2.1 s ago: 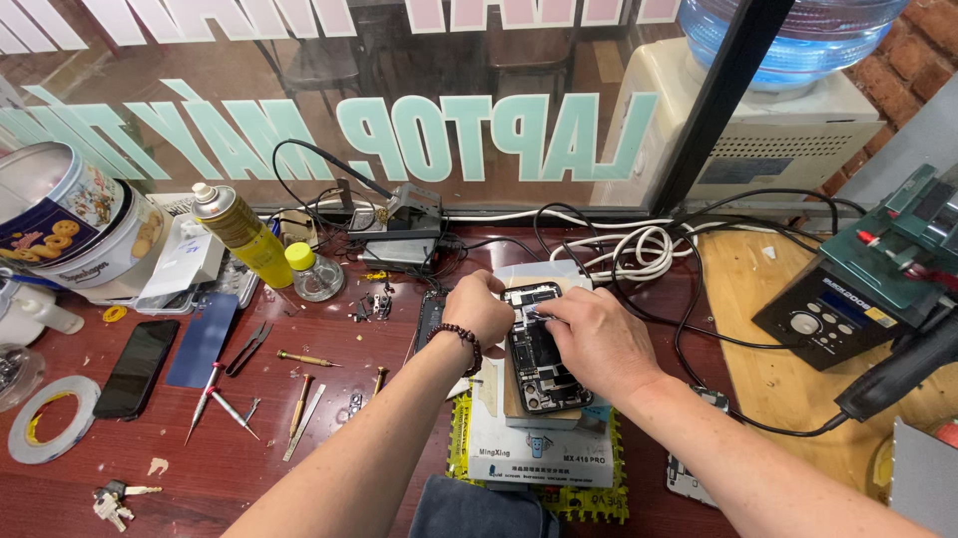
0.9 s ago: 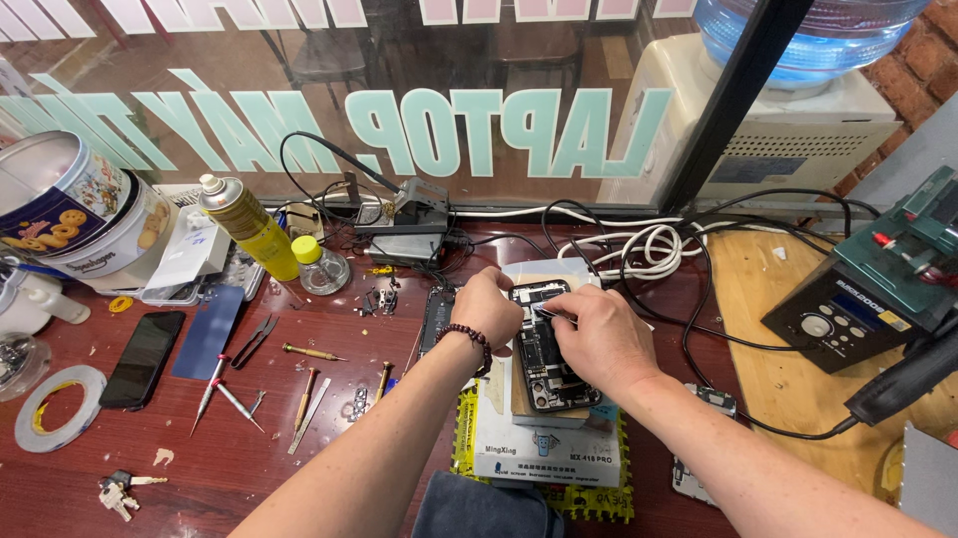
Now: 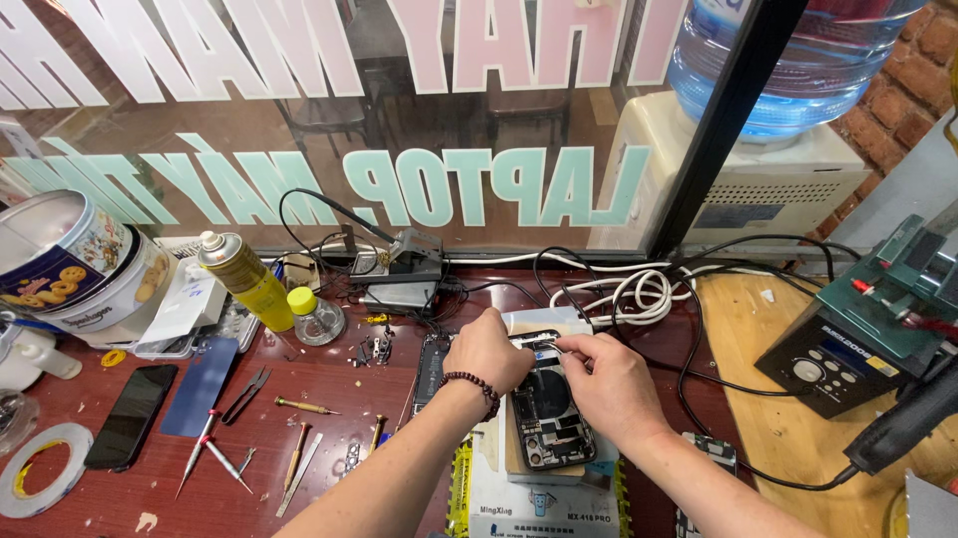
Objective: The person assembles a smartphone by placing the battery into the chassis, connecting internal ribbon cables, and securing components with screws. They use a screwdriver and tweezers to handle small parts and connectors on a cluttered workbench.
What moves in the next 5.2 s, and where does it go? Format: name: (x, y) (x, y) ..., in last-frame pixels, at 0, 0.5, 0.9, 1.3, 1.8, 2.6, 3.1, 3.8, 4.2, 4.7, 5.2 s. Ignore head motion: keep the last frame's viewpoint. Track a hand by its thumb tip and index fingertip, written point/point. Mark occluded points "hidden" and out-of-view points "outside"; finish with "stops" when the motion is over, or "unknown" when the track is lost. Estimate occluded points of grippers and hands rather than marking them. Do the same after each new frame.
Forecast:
metal tweezers: (560, 350) (554, 353) (556, 353) (561, 354) (551, 354) (543, 357) stops
right hand: (565, 356)/(560, 344) (561, 364)/(558, 349) (562, 365)/(557, 351) (564, 362)/(560, 350) (557, 358)/(551, 347) (552, 365)/(546, 356) stops

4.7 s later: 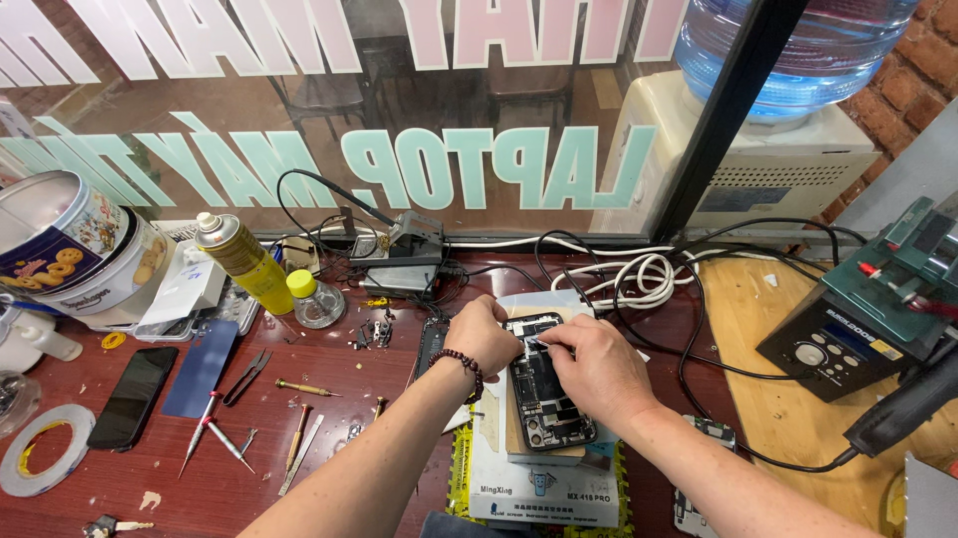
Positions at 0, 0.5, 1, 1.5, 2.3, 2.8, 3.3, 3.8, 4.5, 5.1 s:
left hand: (521, 347)/(501, 322) (518, 347)/(498, 322) (508, 291)/(489, 256) unknown

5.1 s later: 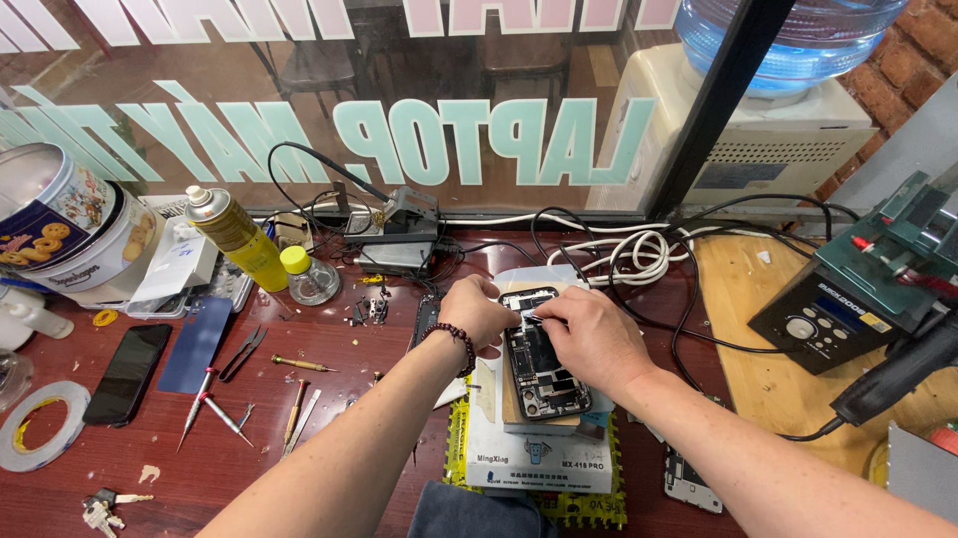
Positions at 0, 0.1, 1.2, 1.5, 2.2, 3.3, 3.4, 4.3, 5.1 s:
metal tweezers: (539, 318) (539, 318) (542, 317) (541, 318) (539, 316) (559, 303) (570, 298) (691, 404) (625, 428)
small blue-white adhesive liner: (531, 317) (531, 317) (534, 318) (533, 317) (532, 316) (548, 303) (555, 301) hidden hidden
left hand: (519, 320)/(497, 297) (518, 321)/(496, 299) (521, 322)/(499, 299) (520, 322)/(498, 299) (520, 321)/(499, 299) (521, 322)/(499, 299) (520, 322)/(499, 299) (477, 312)/(472, 297) (500, 337)/(499, 337)
right hand: (549, 322)/(541, 319) (549, 322)/(540, 318) (551, 321)/(544, 318) (550, 323)/(545, 318) (549, 322)/(545, 320) (564, 309)/(561, 308) (580, 306)/(575, 304) (677, 377)/(672, 374) (582, 350)/(575, 353)

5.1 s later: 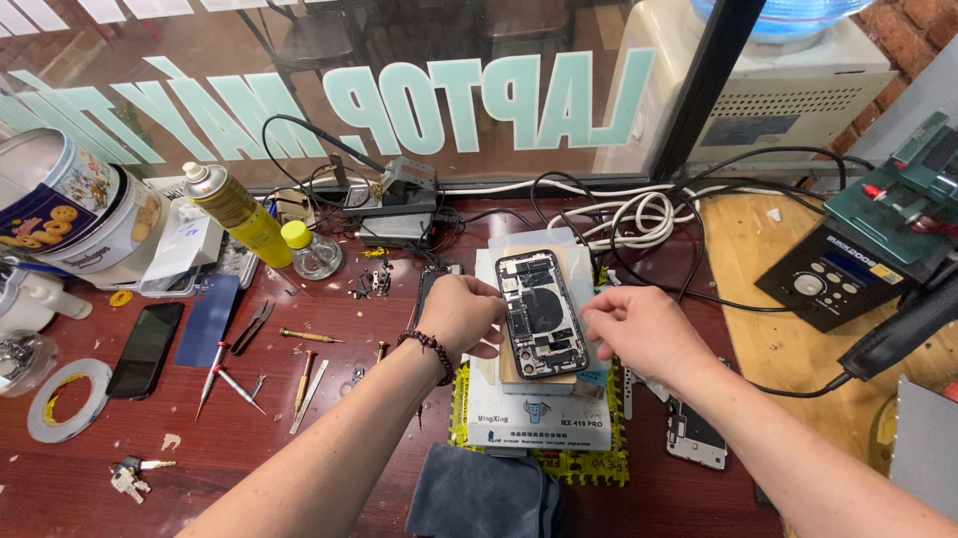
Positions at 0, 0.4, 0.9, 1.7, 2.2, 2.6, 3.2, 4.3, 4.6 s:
left hand: (504, 307)/(503, 307) (507, 304)/(505, 304) (546, 253)/(541, 263) (505, 295)/(504, 295) (511, 294)/(514, 298) (522, 313)/(525, 314) (529, 324)/(529, 325) (518, 315)/(505, 302) (504, 309)/(498, 298)
right hand: (586, 317)/(579, 320) (584, 332)/(580, 326) (587, 269)/(576, 271) (568, 251)/(567, 286) (599, 251)/(599, 256) (613, 282)/(610, 265) (619, 317)/(622, 304) (593, 320)/(595, 308) (601, 323)/(598, 312)

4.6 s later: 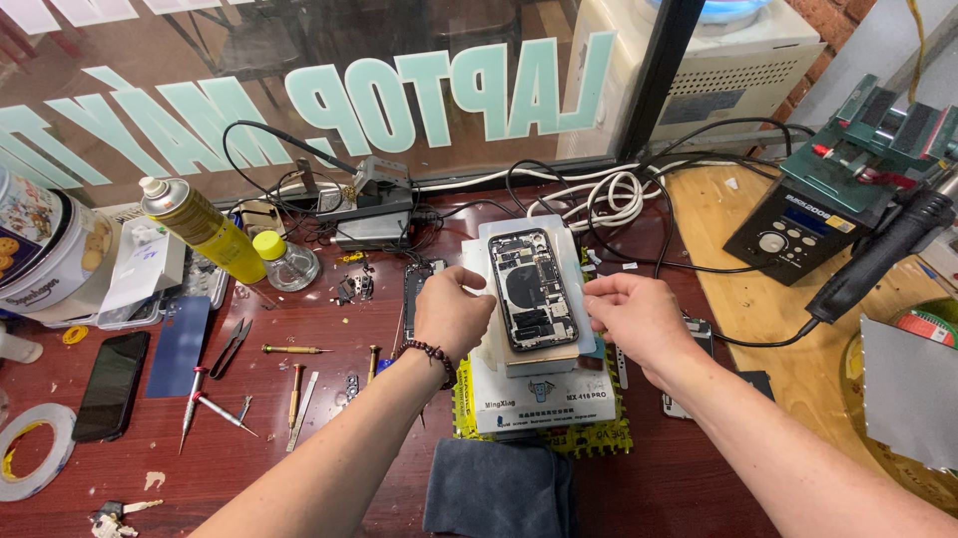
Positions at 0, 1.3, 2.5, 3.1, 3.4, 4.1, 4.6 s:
left hand: (490, 301)/(482, 291) (480, 319)/(485, 311) (538, 246)/(523, 255) (531, 241)/(518, 246) (520, 229)/(507, 234) (490, 243)/(499, 218) (502, 249)/(510, 238)
right hand: (585, 304)/(580, 295) (615, 285)/(619, 262) (617, 252)/(617, 251) (596, 257)/(589, 256) (594, 276)/(587, 271) (590, 311)/(584, 287) (592, 326)/(585, 297)

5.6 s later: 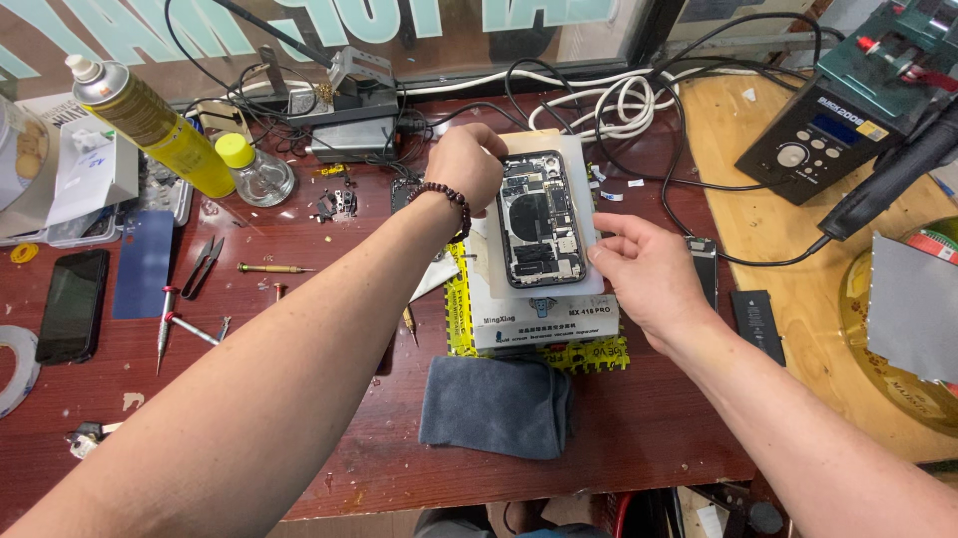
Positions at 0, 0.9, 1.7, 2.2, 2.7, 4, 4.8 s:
left hand: (490, 169)/(506, 155) (486, 171)/(501, 156) (478, 166)/(498, 153) (484, 164)/(500, 154) (495, 167)/(500, 158) (502, 196)/(501, 155) (492, 192)/(481, 166)
right hand: (590, 251)/(583, 224) (585, 251)/(583, 222) (584, 248)/(581, 220) (584, 247)/(580, 223) (588, 251)/(587, 210) (589, 250)/(575, 218) (734, 340)/(781, 304)

